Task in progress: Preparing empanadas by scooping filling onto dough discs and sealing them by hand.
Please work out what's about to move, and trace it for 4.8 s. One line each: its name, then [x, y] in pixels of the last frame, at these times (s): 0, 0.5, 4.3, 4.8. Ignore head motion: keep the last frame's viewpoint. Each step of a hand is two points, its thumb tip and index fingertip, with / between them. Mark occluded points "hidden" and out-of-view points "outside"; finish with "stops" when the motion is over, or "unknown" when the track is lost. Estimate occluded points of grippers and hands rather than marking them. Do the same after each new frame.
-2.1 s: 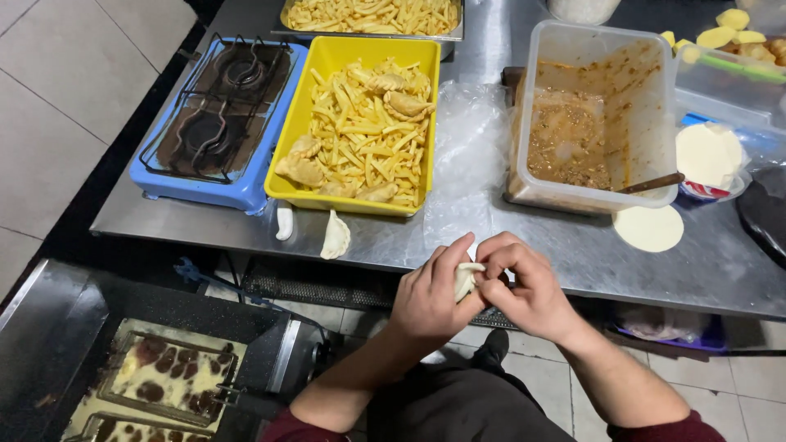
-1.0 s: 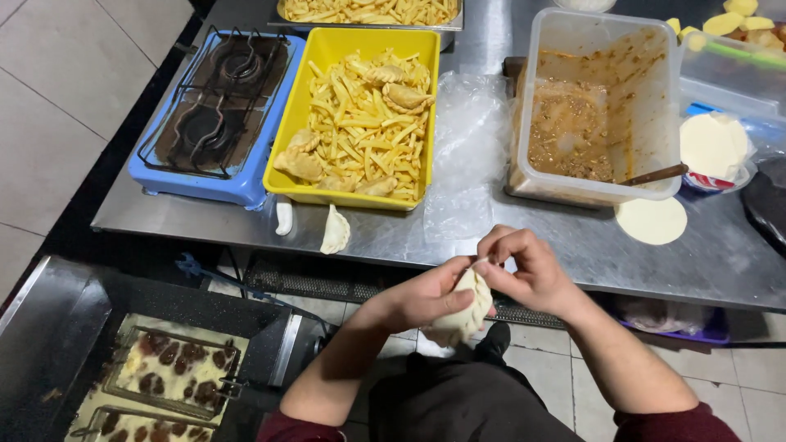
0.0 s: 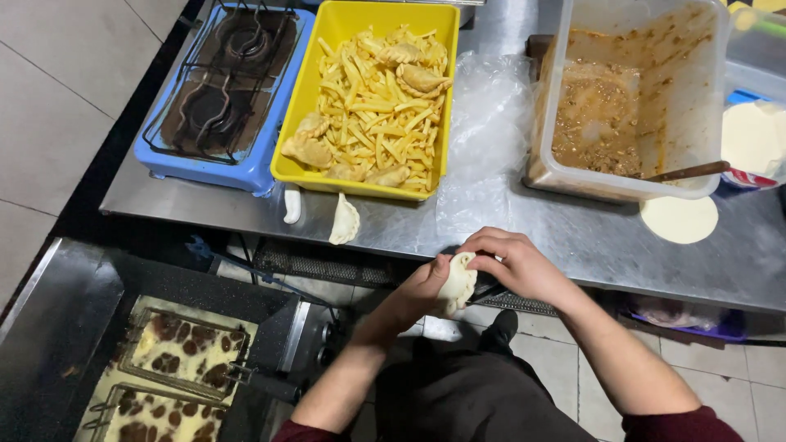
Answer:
crimped raw empanada: [458, 284] [405, 239] [338, 238] [338, 238]
wire fryer basket with black handle: [166, 417] [166, 417] outside [115, 432]
left hand: [442, 254]/[476, 273] [416, 249]/[399, 234] outside [255, 355]/[248, 350]
right hand: [469, 267]/[460, 255] [481, 282]/[473, 243] unknown

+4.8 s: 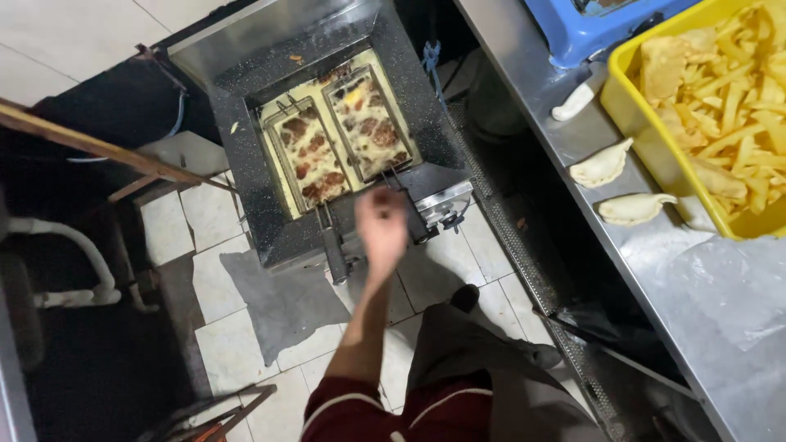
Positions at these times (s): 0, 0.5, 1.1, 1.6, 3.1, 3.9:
dough disc / raw empanada: hidden hidden [713, 351] outside [764, 311] outside
left hand: [393, 208]/[392, 199] [682, 307]/[697, 326] [673, 275]/[740, 312] [736, 299]/outside [726, 255]/[783, 278] outside
right hand: [751, 332]/[761, 324] [763, 393]/[775, 384] [696, 399]/[706, 383] [754, 405]/outside outside outside

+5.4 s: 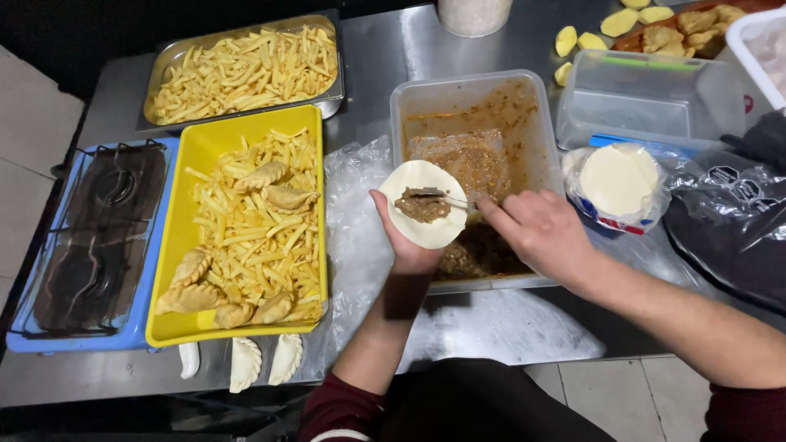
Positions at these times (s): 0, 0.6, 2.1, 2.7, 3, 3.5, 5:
dough disc / raw empanada: [424, 205] [375, 229] [457, 244] [398, 281] [390, 277] [389, 272] [428, 236]
metal spoon with brown handle: [457, 203] [466, 238] [525, 250] [477, 180] [462, 238] [483, 220] [462, 228]
left hand: [369, 200]/[417, 171] [319, 225]/[370, 189] [390, 245]/[447, 205] [340, 286]/[380, 245] [334, 282]/[379, 244] [334, 277]/[377, 237] [369, 234]/[423, 198]
right hand: [508, 228]/[482, 201] [482, 231]/[484, 230] [524, 265]/[531, 236] [500, 187]/[496, 179] [475, 238]/[475, 237] [507, 222]/[496, 224] [517, 264]/[484, 221]

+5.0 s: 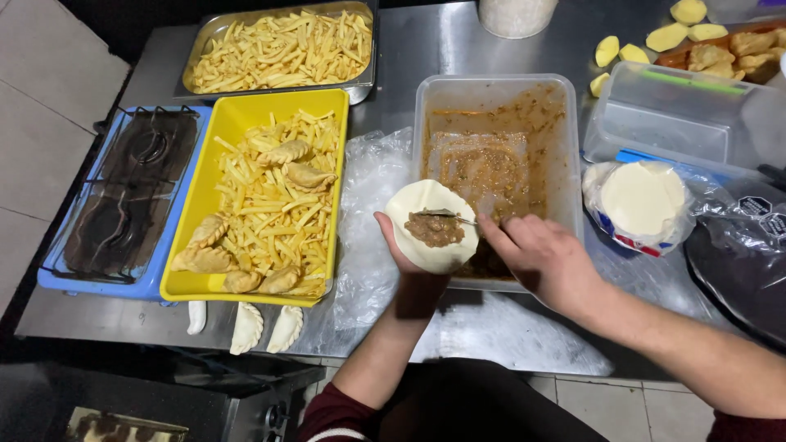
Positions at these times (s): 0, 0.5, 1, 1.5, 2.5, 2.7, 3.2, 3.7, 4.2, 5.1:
dough disc / raw empanada: [431, 227] [377, 226] [370, 230] [403, 233] [466, 246] [470, 248] [443, 343] [331, 441] outside outside
metal spoon with brown handle: [463, 221] [482, 179] [486, 222] [471, 206] [554, 244] stops
left hand: [374, 218]/[430, 190] [320, 226]/[365, 191] [313, 230]/[360, 194] [348, 226]/[398, 194] [399, 243]/[463, 208] [413, 265]/[470, 217] [418, 321]/[448, 296] outside/[325, 381] outside/[317, 415] outside
right hand: [513, 263]/[484, 215] [521, 195]/[509, 180] [503, 227]/[498, 222] [503, 230]/[491, 219] [501, 279]/[512, 255] [514, 277]/[520, 259] [498, 323]/[500, 316] [381, 435]/[382, 413] outside outside

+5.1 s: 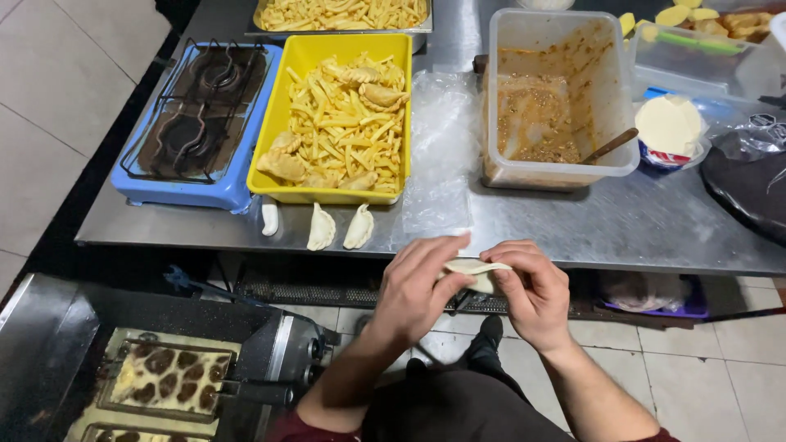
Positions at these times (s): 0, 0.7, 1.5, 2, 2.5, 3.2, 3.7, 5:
dough disc / raw empanada: [476, 271] [448, 265] [434, 246] [418, 239] [423, 231] [427, 227] [433, 230] [448, 275]
left hand: [467, 278]/[459, 245] [454, 288]/[440, 242] [456, 262]/[437, 231] [434, 248]/[427, 226] [439, 244]/[428, 223] [448, 245]/[438, 218] [452, 255]/[442, 218] [474, 281]/[443, 240]
right hand: [496, 267]/[497, 260] [483, 254]/[481, 247] [478, 243]/[483, 239] [464, 248]/[467, 231] [476, 256]/[481, 245] [474, 252]/[485, 239] [476, 255]/[477, 243] [478, 269]/[484, 265]

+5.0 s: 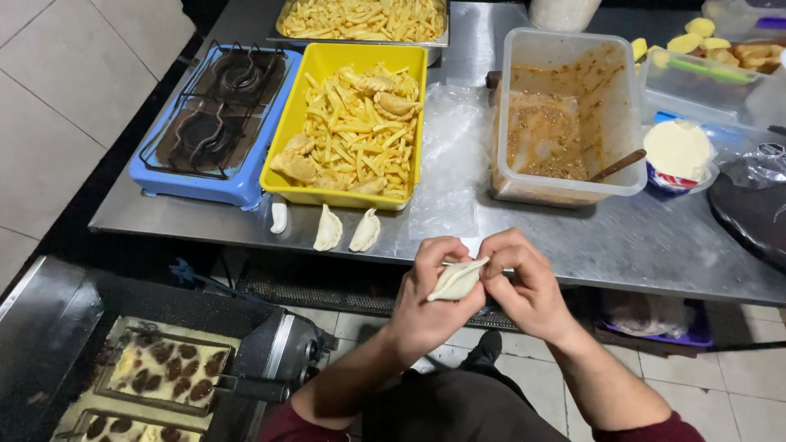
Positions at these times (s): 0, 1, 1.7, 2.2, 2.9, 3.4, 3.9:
dough disc / raw empanada: [457, 280] [461, 274] [451, 279] [455, 269] [429, 290] [425, 315] [408, 278]
left hand: [482, 288]/[454, 246] [477, 288]/[457, 237] [470, 297]/[472, 242] [471, 292]/[462, 222] [438, 284]/[449, 269] [438, 312]/[438, 298] [414, 268]/[414, 263]
right hand: [486, 276]/[493, 273] [477, 276]/[489, 268] [480, 283]/[470, 269] [485, 276]/[479, 260] [456, 260]/[452, 251] [431, 288]/[427, 282] [429, 244]/[424, 218]

